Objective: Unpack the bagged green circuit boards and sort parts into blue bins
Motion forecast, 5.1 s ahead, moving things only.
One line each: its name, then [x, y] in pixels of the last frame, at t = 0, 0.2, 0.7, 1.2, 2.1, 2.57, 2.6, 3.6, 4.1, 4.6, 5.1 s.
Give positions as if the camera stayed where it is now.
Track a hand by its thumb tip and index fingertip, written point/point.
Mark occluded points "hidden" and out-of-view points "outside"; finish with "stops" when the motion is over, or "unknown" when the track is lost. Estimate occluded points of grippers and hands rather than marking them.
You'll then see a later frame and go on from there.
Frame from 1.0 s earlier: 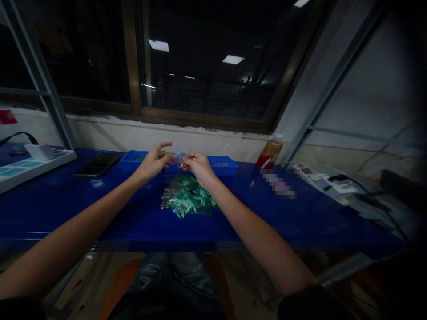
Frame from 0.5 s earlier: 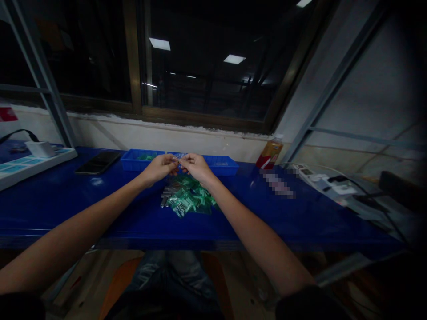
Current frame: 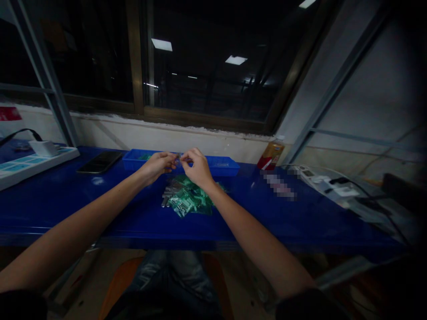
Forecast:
small clear plastic parts bag: hidden hidden hidden hidden hidden hidden hidden [170, 175] [169, 176] [176, 156] [178, 161]
left hand: [177, 155]/[177, 160] [175, 157]/[176, 155] [172, 161]/[177, 148] [179, 163]/[179, 158] [173, 152]/[176, 160] [176, 160]/[182, 161] [176, 161]/[182, 161] [170, 171]/[173, 174] [162, 174]/[169, 174] [170, 157]/[171, 156] [168, 163]/[178, 161]
right hand: [185, 160]/[181, 161] [182, 163]/[178, 161] [183, 159]/[181, 159] [179, 161]/[180, 163] [187, 159]/[184, 156] [186, 153]/[182, 159] [187, 153]/[184, 158] [194, 158]/[192, 160] [187, 163]/[186, 164] [185, 156]/[182, 167] [183, 161]/[183, 161]

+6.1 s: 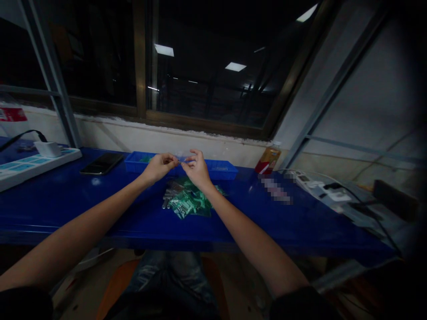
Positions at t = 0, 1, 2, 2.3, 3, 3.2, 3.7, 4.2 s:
small clear plastic parts bag: [181, 158] [179, 160] [216, 158] hidden hidden hidden hidden hidden
small clear plastic parts bag: hidden hidden hidden [167, 168] [175, 156] [180, 161] [179, 162] [177, 162]
left hand: [179, 163]/[177, 164] [172, 162]/[177, 164] [168, 178]/[174, 174] [167, 168]/[170, 169] [172, 157]/[171, 155] [178, 164]/[175, 160] [175, 166]/[177, 163] [171, 160]/[174, 161]
right hand: [181, 164]/[188, 152] [182, 158]/[179, 164] [216, 154]/[215, 152] [204, 157]/[203, 159] [180, 161]/[185, 163] [182, 159]/[182, 162] [184, 166]/[178, 168] [181, 163]/[179, 161]

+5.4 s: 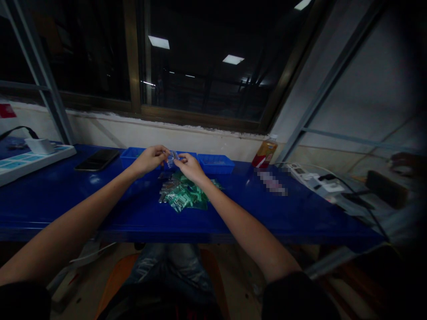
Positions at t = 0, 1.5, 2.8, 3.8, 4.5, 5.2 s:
left hand: [168, 155]/[170, 156] [171, 157]/[170, 163] [169, 153]/[168, 154] [167, 153]/[169, 159] [174, 159]/[175, 160] [167, 172]/[174, 172]
right hand: [174, 161]/[175, 158] [179, 163]/[176, 159] [175, 159]/[174, 162] [179, 157]/[176, 157] [178, 153]/[175, 162] [218, 153]/[216, 146]

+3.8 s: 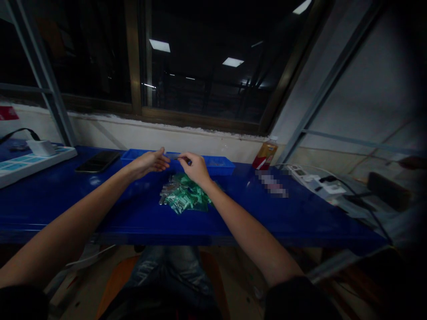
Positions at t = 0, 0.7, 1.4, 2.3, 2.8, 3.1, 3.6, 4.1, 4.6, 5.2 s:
small clear plastic parts bag: hidden hidden hidden [170, 178] [170, 176] [174, 165] [175, 159] hidden hidden hidden
left hand: [167, 155]/[169, 160] [174, 161]/[175, 161] [167, 173]/[174, 174] [169, 178]/[170, 176] [167, 177]/[167, 176] [171, 163]/[168, 170] [173, 160]/[174, 162] [170, 169]/[175, 169] [169, 178]/[168, 175] [168, 175]/[167, 175]
right hand: [179, 159]/[176, 159] [179, 155]/[176, 164] [218, 154]/[216, 148] [178, 170]/[174, 169] [177, 171]/[174, 169] [175, 169]/[173, 164] [175, 161]/[177, 165] [195, 154]/[196, 161] [198, 159]/[199, 158] [199, 159]/[198, 158]

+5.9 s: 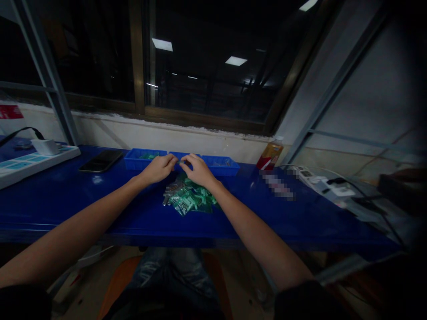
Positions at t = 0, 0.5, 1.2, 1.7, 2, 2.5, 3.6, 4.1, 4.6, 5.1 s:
bagged green circuit board: hidden hidden [180, 168] [188, 155] [173, 158] [149, 150] hidden hidden hidden hidden
small clear plastic parts bag: hidden hidden hidden hidden hidden hidden [181, 170] [180, 163] [181, 160] [181, 160]
left hand: [177, 161]/[177, 165] [178, 159]/[176, 168] [175, 163]/[174, 165] [183, 161]/[183, 165] [173, 151]/[172, 157] [144, 146]/[147, 141] [176, 169]/[179, 165] [173, 165]/[175, 165] [178, 163]/[179, 165] [176, 166]/[178, 167]
right hand: [181, 164]/[180, 164] [180, 162]/[179, 161] [197, 157]/[198, 161] [187, 157]/[190, 149] [180, 165]/[175, 161] [185, 166]/[185, 165] [188, 167]/[186, 170] [185, 160]/[185, 163] [185, 158]/[188, 155] [182, 166]/[178, 156]

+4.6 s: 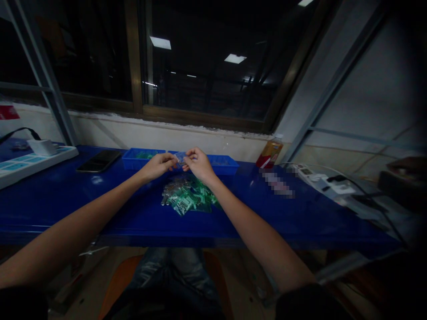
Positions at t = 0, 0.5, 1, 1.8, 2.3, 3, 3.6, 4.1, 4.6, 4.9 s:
small clear plastic parts bag: [180, 159] [180, 159] [180, 156] [177, 162] [143, 142] hidden hidden hidden hidden hidden
small clear plastic parts bag: hidden hidden hidden hidden hidden [174, 166] [178, 157] [178, 156] [176, 155] [182, 160]
left hand: [177, 162]/[178, 164] [175, 165]/[177, 166] [174, 161]/[181, 159] [177, 157]/[178, 167] [143, 144]/[144, 142] [173, 157]/[175, 163] [177, 161]/[177, 160] [175, 161]/[178, 162] [176, 159]/[175, 161] [178, 165]/[179, 164]
right hand: [184, 157]/[187, 154] [181, 165]/[177, 156] [184, 154]/[179, 159] [184, 162]/[175, 164] [182, 165]/[180, 165] [180, 166]/[180, 171] [180, 160]/[179, 163] [181, 159]/[179, 158] [183, 162]/[177, 161] [183, 157]/[180, 162]

